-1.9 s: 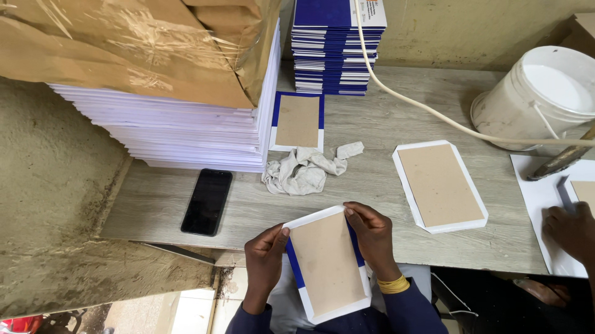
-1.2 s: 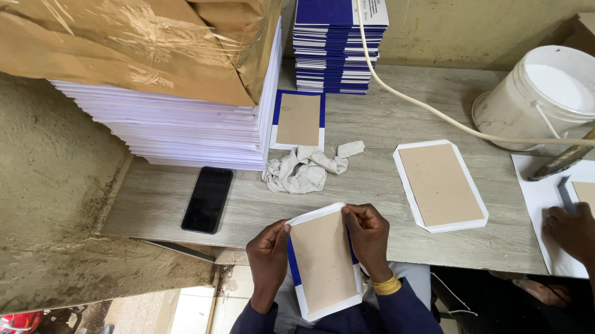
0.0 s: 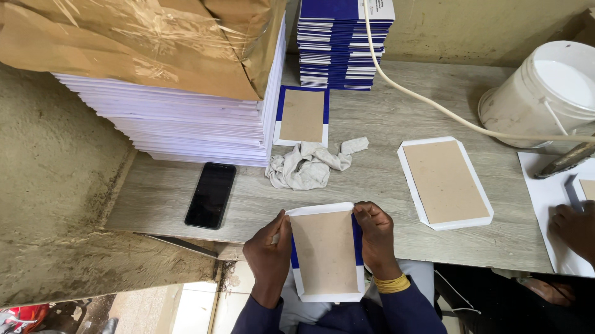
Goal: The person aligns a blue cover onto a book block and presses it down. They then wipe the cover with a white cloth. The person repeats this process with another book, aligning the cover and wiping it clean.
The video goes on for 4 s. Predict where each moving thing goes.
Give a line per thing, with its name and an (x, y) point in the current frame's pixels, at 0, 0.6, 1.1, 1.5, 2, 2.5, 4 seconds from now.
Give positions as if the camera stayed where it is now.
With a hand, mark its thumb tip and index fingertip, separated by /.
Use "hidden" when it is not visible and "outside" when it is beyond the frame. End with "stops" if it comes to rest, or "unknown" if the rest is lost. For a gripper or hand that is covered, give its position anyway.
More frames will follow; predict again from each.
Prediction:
blue and white cardboard book cover: (325, 252) (327, 253) (325, 262) (321, 242) (317, 236) (312, 243) (311, 250)
white cloth: (307, 166) (307, 166) (307, 166) (307, 166) (307, 166) (307, 166) (334, 179)
left hand: (285, 222)/(282, 213) (287, 219)/(291, 238) (287, 222)/(301, 216) (290, 191)/(296, 187) (292, 190)/(297, 188) (298, 214)/(303, 188) (301, 216)/(313, 203)
right hand: (356, 209)/(354, 214) (363, 208)/(361, 214) (361, 213)/(351, 216) (349, 195)/(343, 191) (316, 203)/(326, 187) (314, 211)/(330, 206) (344, 219)/(344, 216)

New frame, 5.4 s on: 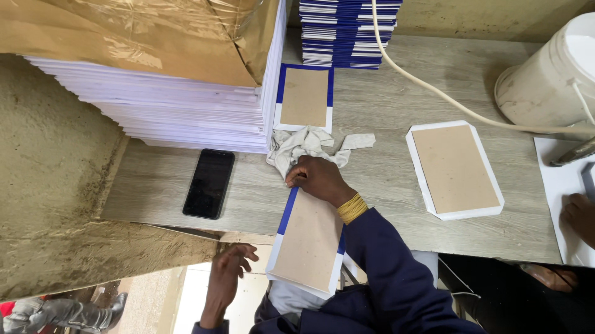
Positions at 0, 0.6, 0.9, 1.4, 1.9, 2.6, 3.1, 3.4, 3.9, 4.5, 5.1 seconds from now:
blue and white cardboard book cover: (311, 238) (263, 213) (287, 222) (322, 218) (322, 219) (316, 228) (311, 229) (311, 230) (311, 228) (311, 227) (281, 257)
white cloth: (307, 148) (343, 137) (345, 139) (345, 139) (345, 139) (354, 162) (328, 146) (330, 146) (337, 148) (366, 167) (300, 169)
left hand: (238, 253)/(251, 262) (252, 261)/(256, 259) (328, 248)/(330, 245) (326, 205)/(321, 196) (331, 188)/(340, 174) (321, 200)/(332, 189) (321, 201)/(330, 190) (318, 202)/(326, 194) (308, 193)/(308, 182) (308, 195)/(316, 174) (259, 226)/(266, 205)
right hand: (290, 180)/(287, 183) (355, 162)/(354, 152) (324, 230)/(319, 213) (337, 185)/(336, 170) (333, 201)/(335, 187) (356, 205)/(363, 207) (312, 175)/(315, 176) (318, 179)/(319, 182) (327, 179)/(323, 184) (364, 205)/(359, 208) (336, 204)/(353, 223)

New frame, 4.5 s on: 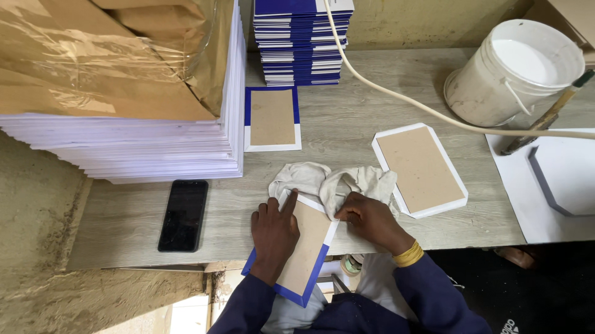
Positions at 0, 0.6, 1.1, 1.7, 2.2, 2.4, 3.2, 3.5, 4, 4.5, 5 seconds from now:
blue and white cardboard book cover: (292, 247) (266, 280) (270, 291) (345, 186) (305, 178) (311, 180) (273, 114) stops
white cloth: (333, 185) (262, 202) (262, 202) (262, 202) (262, 202) (262, 202) (262, 202) (262, 202) (262, 202) (299, 199) (295, 142)
left hand: (287, 213)/(293, 193) (242, 252)/(246, 229) (246, 259)/(252, 237) (265, 257)/(279, 254) (287, 229)/(293, 258) (293, 236)/(302, 245) (267, 230)/(264, 226) (267, 230)/(265, 226) (266, 230)/(265, 225) (304, 224)/(292, 205) (368, 208)/(374, 195)
right hand: (342, 216)/(339, 220) (315, 220)/(334, 236) (294, 257)/(306, 288) (394, 216)/(372, 213) (360, 237)/(333, 220) (332, 228)/(325, 227) (289, 133)/(291, 124) (286, 133)/(289, 135) (285, 138)/(302, 126) (305, 220)/(296, 212) (459, 206)/(458, 196)

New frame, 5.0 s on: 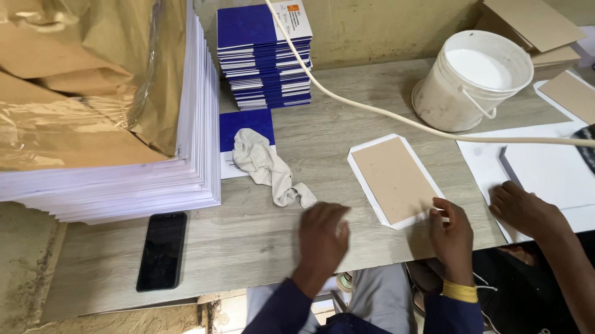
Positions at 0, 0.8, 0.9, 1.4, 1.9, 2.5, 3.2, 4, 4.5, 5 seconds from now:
blue and white cardboard book cover: (396, 180) (395, 179) (394, 179) (398, 175) (420, 167) (322, 278) (300, 251) stops
left hand: (344, 223)/(349, 211) (395, 246)/(389, 222) (395, 246)/(388, 222) (394, 246)/(387, 223) (361, 233)/(350, 217) (282, 259)/(261, 261) (262, 225)/(259, 219) (283, 236)/(283, 216) (287, 241)/(287, 217) (287, 238)/(280, 213)
right hand: (435, 211)/(434, 201) (419, 196)/(437, 195) (420, 194)/(437, 195) (438, 190)/(454, 189) (466, 196)/(472, 196) (358, 242)/(350, 242) (324, 212)/(326, 207) (291, 225)/(291, 224) (296, 241)/(310, 207) (296, 240)/(314, 216)

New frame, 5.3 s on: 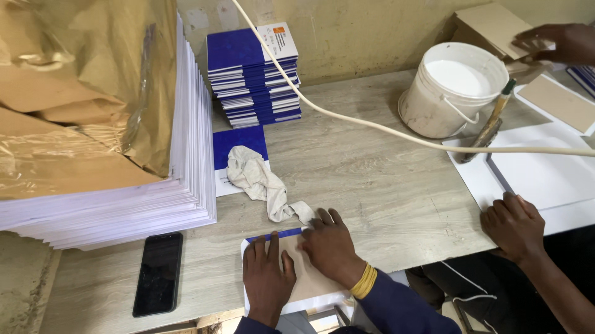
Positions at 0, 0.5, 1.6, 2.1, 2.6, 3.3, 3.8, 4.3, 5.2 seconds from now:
white cloth: (262, 183) (283, 195) (251, 195) (241, 188) (254, 184) stops
blue and white cardboard book cover: (296, 273) (299, 268) (297, 268) (296, 270) (293, 299) (298, 267) (290, 255) stops
left hand: (283, 252)/(275, 232) (284, 251)/(277, 228) (283, 253)/(278, 238) (296, 265)/(291, 268) (288, 322)/(283, 305) (260, 253)/(254, 241) (264, 237)/(259, 226) (278, 241)/(275, 219) (282, 243)/(277, 221)
right hand: (299, 246)/(307, 237) (324, 229)/(319, 231) (279, 229)/(276, 234) (276, 205)/(267, 193) (307, 240)/(308, 231) (322, 232)/(319, 228) (293, 241)/(303, 217) (290, 241)/(284, 234) (288, 244)/(289, 239)

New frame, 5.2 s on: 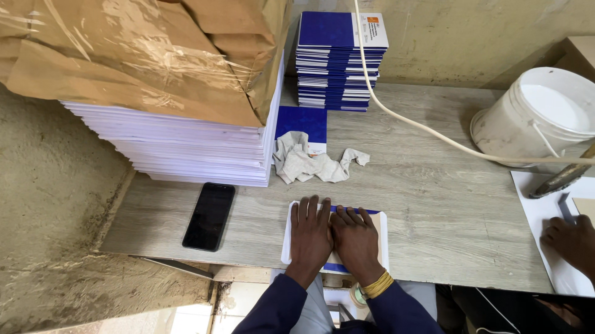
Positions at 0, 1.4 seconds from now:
right hand: (332, 225)/(333, 221) (347, 226)/(361, 223)

